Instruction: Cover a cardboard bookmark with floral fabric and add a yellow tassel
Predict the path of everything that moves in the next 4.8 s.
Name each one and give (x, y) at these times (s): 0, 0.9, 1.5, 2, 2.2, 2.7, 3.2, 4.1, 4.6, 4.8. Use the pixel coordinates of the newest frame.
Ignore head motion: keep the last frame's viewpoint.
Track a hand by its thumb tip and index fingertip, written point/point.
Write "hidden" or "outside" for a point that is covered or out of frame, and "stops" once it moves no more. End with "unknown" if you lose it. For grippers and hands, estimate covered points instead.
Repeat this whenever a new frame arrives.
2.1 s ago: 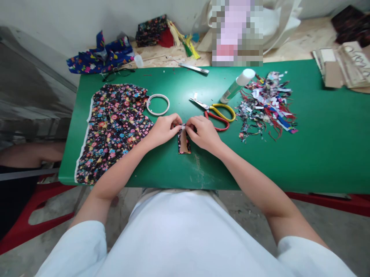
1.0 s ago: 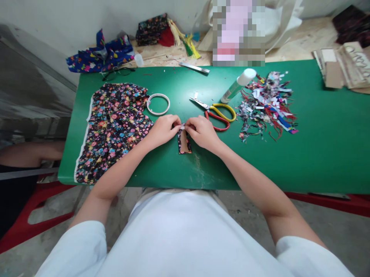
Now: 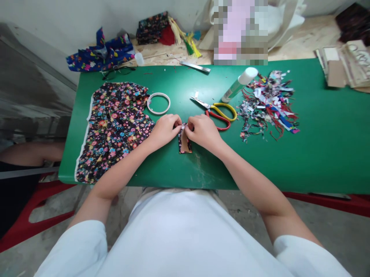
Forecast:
floral fabric-covered cardboard bookmark: (184, 141) (183, 140) (186, 136) (185, 123) (185, 120) (185, 120) (183, 124) (179, 122) stops
white tape backing strip: (183, 127) (183, 129) hidden hidden hidden (185, 107) stops
left hand: (179, 126)/(180, 127) (178, 133)/(179, 125) (186, 129)/(182, 120) (189, 103)/(177, 113) (186, 99)/(177, 111) (187, 106)/(183, 114) (186, 107)/(184, 114) (183, 104)/(180, 112) (184, 106)/(179, 114) (186, 105)/(182, 113)
right hand: (186, 126)/(190, 129) (185, 132)/(188, 125) (186, 125)/(187, 126) (185, 104)/(188, 108) (184, 99)/(189, 107) (185, 103)/(191, 110) (184, 109)/(187, 113) (183, 105)/(189, 112) (187, 101)/(191, 113) (187, 100)/(192, 114)

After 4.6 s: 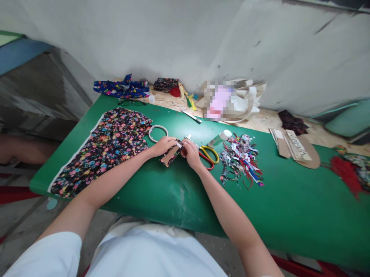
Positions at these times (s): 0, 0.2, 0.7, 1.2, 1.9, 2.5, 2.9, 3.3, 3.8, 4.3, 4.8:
left hand: (178, 142)/(173, 147) (180, 142)/(176, 147) (179, 141)/(175, 145) (182, 135)/(179, 143) stops
right hand: (182, 139)/(182, 149) (181, 138)/(183, 149) (182, 138)/(183, 149) (182, 139)/(184, 140) (179, 141)/(178, 141) stops

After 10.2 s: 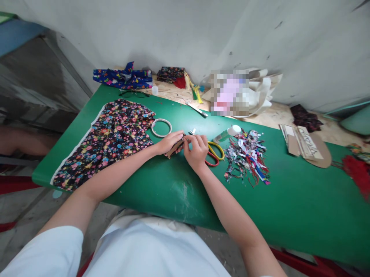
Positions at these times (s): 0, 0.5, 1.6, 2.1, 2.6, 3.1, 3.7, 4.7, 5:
right hand: (186, 137)/(183, 139) (187, 138)/(184, 140) (186, 137)/(184, 139) (185, 138)/(183, 140) (184, 138)/(183, 139) (185, 138)/(182, 140) (185, 138)/(183, 139) (190, 137)/(188, 142) (195, 133)/(194, 136)

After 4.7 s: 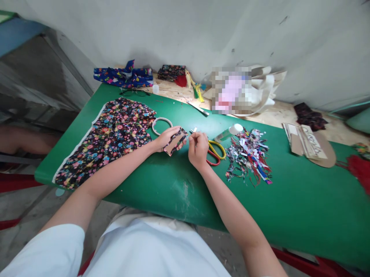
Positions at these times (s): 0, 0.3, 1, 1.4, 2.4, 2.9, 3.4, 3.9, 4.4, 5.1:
floral fabric-covered cardboard bookmark: (175, 142) (176, 142) (172, 160) stops
yellow tassel: (199, 95) (199, 95) (199, 95) (199, 95) (200, 94) (187, 135) (190, 144) (193, 150) (197, 157) (194, 163)
left hand: (184, 127)/(183, 134) (184, 129)/(183, 135) (184, 156)/(181, 158) (180, 147)/(180, 152) (183, 145)/(182, 150) (180, 133)/(185, 132) (182, 124)/(182, 130) (193, 145)/(190, 149) (182, 151)/(180, 151) (176, 158)/(172, 161)
right hand: (191, 136)/(189, 141) (196, 132)/(195, 135) (192, 138)/(193, 139) (192, 134)/(193, 133) (204, 96)/(203, 94) (195, 135)/(197, 136) (194, 142)/(197, 142) (184, 149)/(184, 134) (188, 155)/(189, 158) (188, 162)/(191, 164)

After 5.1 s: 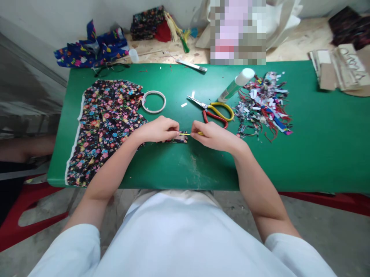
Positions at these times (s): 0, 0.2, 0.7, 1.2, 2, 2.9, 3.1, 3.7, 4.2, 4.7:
yellow tassel: (195, 134) (196, 135) (196, 136) (196, 136) (197, 137) (189, 137) (186, 137) (188, 137) (193, 140) (194, 139)
right hand: (192, 134)/(195, 136) (193, 135)/(196, 136) (196, 137)/(197, 138) (196, 137)/(198, 138) (196, 138)/(201, 137) (191, 135)/(190, 139) (192, 137)/(190, 142) (192, 135)/(183, 136) (194, 136)/(183, 139) (188, 137)/(186, 139)

